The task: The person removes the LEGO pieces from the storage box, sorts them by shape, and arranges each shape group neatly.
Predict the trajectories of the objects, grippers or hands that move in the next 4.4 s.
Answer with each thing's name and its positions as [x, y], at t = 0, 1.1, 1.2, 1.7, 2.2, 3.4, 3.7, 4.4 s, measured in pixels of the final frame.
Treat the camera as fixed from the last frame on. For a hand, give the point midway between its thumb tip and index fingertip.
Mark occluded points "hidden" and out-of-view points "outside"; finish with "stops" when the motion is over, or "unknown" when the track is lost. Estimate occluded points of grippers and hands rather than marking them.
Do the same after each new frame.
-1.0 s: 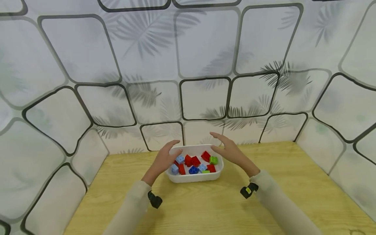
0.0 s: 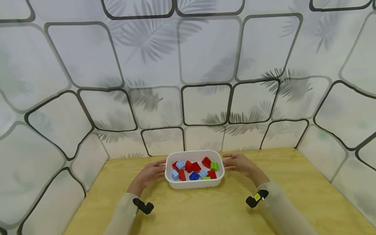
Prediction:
white plastic storage box: [195, 170] [196, 173] [197, 176] [197, 180] stops
left hand: [166, 163] [167, 166] [168, 169] [168, 173] stops
right hand: [223, 158] [223, 162] [224, 165] [225, 169] [225, 170] [209, 158] [192, 164] [182, 173]

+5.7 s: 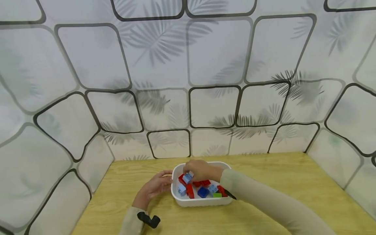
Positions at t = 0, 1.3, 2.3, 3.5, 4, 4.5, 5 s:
light blue square LEGO brick: [187, 178] [189, 175] [238, 158] [242, 165] stops
right hand: [187, 179] [191, 174] [238, 158] [241, 164] stops

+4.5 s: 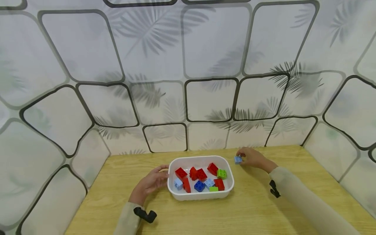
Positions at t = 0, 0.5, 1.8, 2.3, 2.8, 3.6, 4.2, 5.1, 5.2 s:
lime green square LEGO brick: [222, 174] [222, 174] [222, 174] [221, 173] [220, 173] [219, 172] [215, 172] [237, 153] [240, 153]
right hand: [238, 160] [238, 158] [220, 171] [219, 174] [219, 174] [217, 174] [213, 173] [236, 154] [239, 154]

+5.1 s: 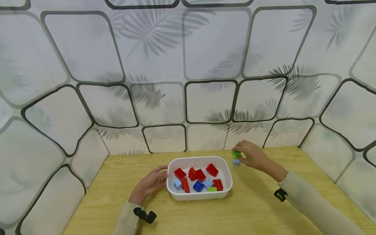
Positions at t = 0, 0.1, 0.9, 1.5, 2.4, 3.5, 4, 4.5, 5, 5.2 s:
lime green square LEGO brick: [236, 154] [239, 154] [247, 158] [245, 159] stops
right hand: [235, 155] [238, 155] [245, 157] [243, 159] [241, 160] [238, 158] [219, 160] [203, 174] [198, 184] [198, 184]

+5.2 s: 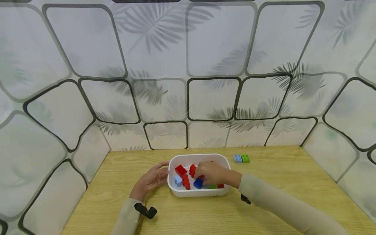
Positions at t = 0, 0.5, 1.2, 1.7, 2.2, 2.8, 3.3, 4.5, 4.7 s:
dark blue square LEGO brick: [199, 183] [197, 183] [196, 179] [199, 172] [224, 158] [244, 148] [255, 151] [253, 158] [253, 158]
right hand: [199, 182] [197, 182] [196, 179] [200, 173] [225, 159] [246, 149] [255, 151] [252, 158] [253, 159]

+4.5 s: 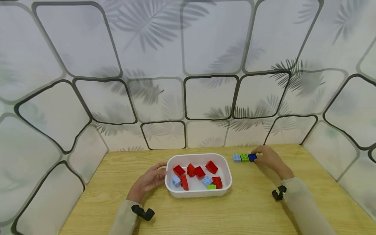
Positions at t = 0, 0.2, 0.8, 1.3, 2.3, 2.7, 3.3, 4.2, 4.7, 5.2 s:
light blue square LEGO brick: [176, 181] [176, 181] [176, 181] [176, 181] [176, 181] [176, 181] [174, 180] [180, 179] [189, 172] [224, 152]
right hand: [252, 157] [252, 158] [252, 155] [233, 149] [177, 178] [173, 180] [173, 182] [179, 181] [187, 173] [224, 152]

